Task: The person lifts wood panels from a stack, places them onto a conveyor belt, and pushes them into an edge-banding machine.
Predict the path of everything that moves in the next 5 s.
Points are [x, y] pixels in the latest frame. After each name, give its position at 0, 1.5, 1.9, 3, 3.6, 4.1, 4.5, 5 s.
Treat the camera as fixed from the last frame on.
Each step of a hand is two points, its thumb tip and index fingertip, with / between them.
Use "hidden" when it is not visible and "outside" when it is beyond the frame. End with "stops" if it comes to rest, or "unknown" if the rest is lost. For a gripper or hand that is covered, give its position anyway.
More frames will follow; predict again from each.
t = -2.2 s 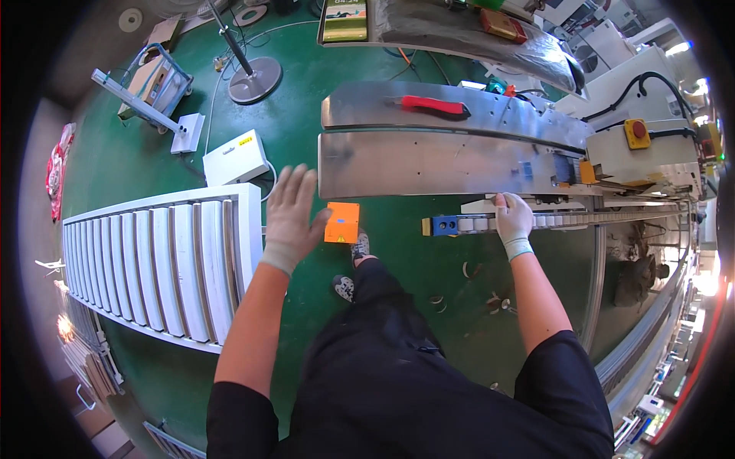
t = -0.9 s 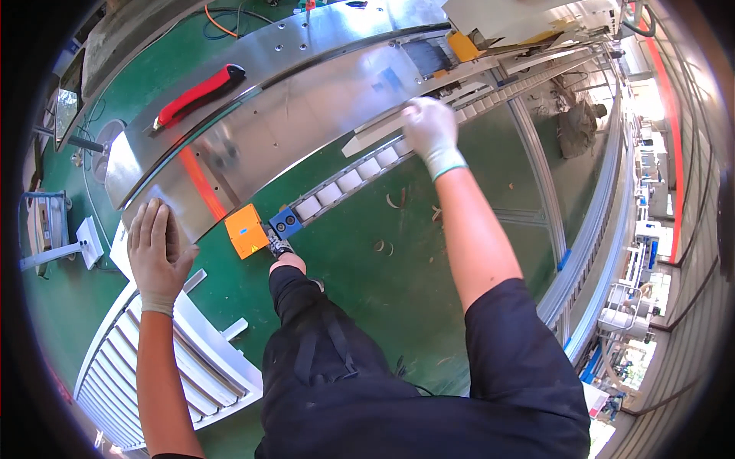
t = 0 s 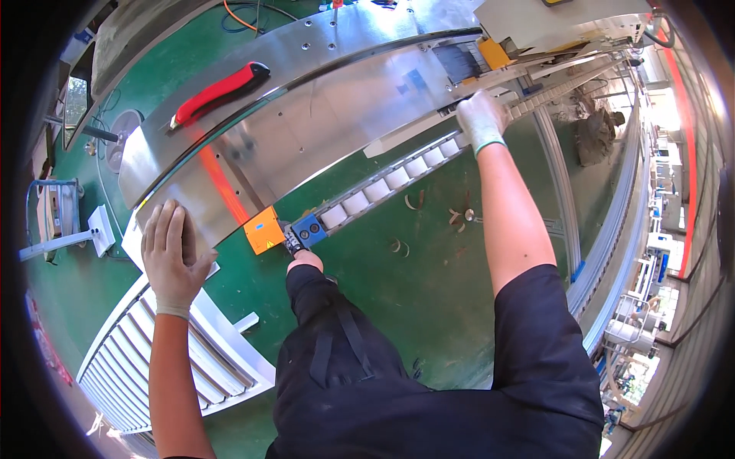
left hand: [205, 249]/[179, 209] [203, 250]/[179, 204] [257, 192]/[274, 136] [289, 185]/[302, 142] [236, 231]/[235, 188] [233, 224]/[228, 188] [233, 229]/[226, 192] [225, 228]/[218, 194]
right hand: [469, 106]/[474, 106] [493, 92]/[489, 91] [510, 83]/[508, 83] [453, 111]/[454, 107] [469, 95]/[473, 96] [469, 96]/[472, 100] [472, 99]/[472, 103] [476, 101]/[478, 104]

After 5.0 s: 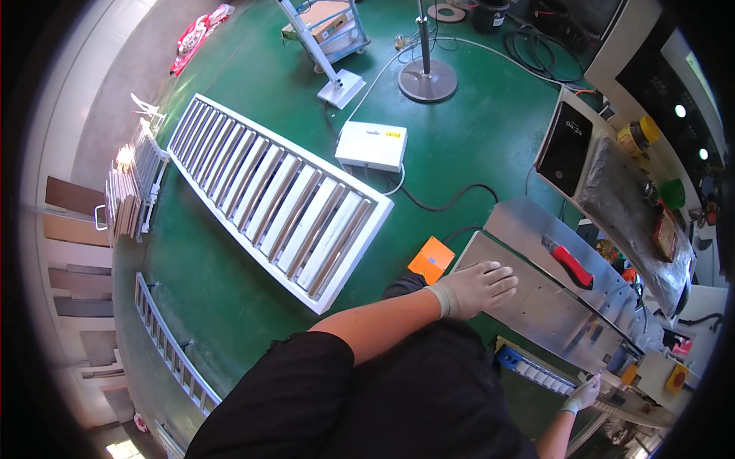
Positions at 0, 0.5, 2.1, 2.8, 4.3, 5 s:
left hand: [490, 300]/[513, 287] [485, 306]/[504, 290] [233, 377]/[242, 375] [147, 320]/[151, 321] [120, 280]/[123, 281] [110, 254]/[112, 254]
right hand: [597, 376]/[595, 376] [601, 368]/[607, 365] [175, 290]/[178, 287] [197, 266]/[202, 264] [108, 241]/[107, 237] [114, 225]/[116, 227]

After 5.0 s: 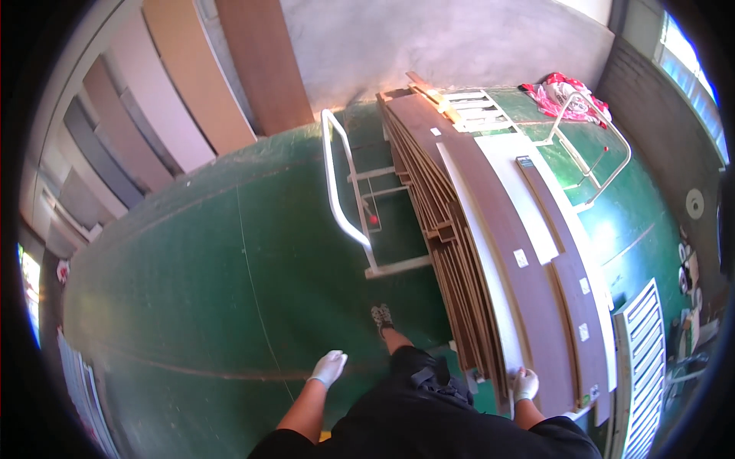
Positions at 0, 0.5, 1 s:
left hand: [345, 355]/[342, 352] [309, 230]/[312, 224] [326, 157]/[340, 153]
right hand: [522, 367]/[520, 374] [436, 228]/[432, 231] [332, 207]/[341, 211]

